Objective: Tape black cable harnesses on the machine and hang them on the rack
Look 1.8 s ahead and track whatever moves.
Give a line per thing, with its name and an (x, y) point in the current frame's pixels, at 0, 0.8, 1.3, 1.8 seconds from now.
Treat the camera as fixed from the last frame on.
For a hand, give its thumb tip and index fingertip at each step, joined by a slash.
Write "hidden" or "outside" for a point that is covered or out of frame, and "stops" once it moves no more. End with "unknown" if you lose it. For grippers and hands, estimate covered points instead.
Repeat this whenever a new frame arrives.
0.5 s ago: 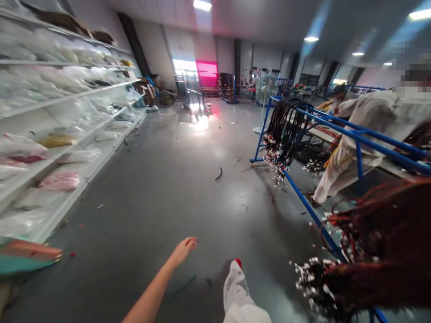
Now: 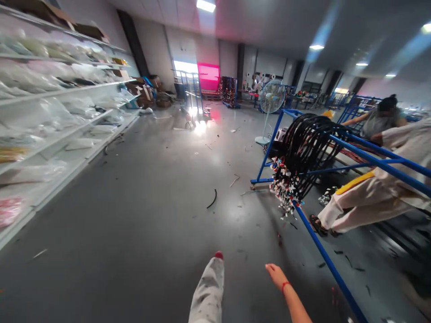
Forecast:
blue metal wheeled rack with cable harnesses: (330, 184) (330, 184) (330, 184) (321, 214)
right hand: (262, 266)/(262, 275) (324, 128)/(344, 119) (316, 132)/(331, 125) (326, 129)/(338, 139)

